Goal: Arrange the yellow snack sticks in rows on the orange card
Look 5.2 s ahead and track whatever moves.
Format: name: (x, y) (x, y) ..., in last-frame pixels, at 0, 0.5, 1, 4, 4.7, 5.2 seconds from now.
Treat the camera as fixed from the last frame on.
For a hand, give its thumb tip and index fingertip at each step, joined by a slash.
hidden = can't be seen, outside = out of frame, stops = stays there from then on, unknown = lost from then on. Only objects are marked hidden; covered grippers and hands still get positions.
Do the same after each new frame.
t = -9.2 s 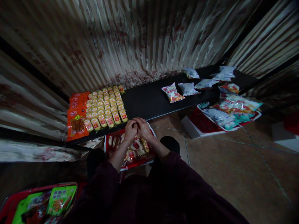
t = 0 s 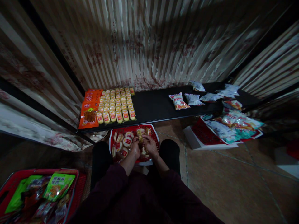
yellow wrapped snack with red label: (140, 136) (139, 135) (140, 136) (142, 136) (144, 134) (145, 132)
right hand: (144, 138)/(141, 137) (141, 139)/(141, 137) (143, 138)/(142, 137) (145, 138)/(144, 136) (146, 139)/(146, 135) (147, 137)/(148, 133)

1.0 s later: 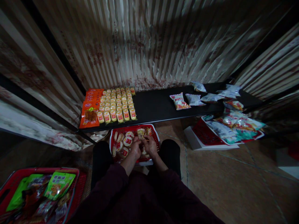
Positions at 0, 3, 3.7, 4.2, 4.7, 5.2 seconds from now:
yellow wrapped snack with red label: (141, 136) (143, 136) (144, 134) (146, 132) (146, 128) (147, 122)
right hand: (143, 138)/(143, 137) (146, 138)/(145, 136) (147, 139)/(146, 134) (148, 137)/(148, 133) (148, 133)/(149, 129) (149, 127)/(149, 123)

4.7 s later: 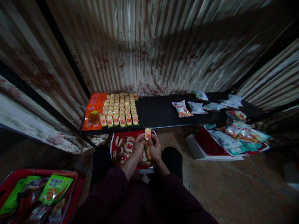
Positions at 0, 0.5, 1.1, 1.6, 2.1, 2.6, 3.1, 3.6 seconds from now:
yellow wrapped snack with red label: (148, 134) (149, 128) (148, 123) (148, 119) (147, 116) (146, 113) (145, 111) (144, 108)
left hand: (145, 141)/(146, 134) (147, 136)/(148, 129) (147, 131)/(148, 124) (146, 127)/(147, 120) (145, 124)/(147, 118) (145, 121)/(146, 115) (145, 117)/(146, 113) (146, 111)/(146, 110)
right hand: (150, 139)/(150, 135) (151, 133)/(151, 129) (151, 127)/(151, 125) (150, 123)/(150, 121) (149, 120)/(149, 118) (148, 117)/(148, 114) (147, 115)/(147, 113) (146, 112)/(145, 110)

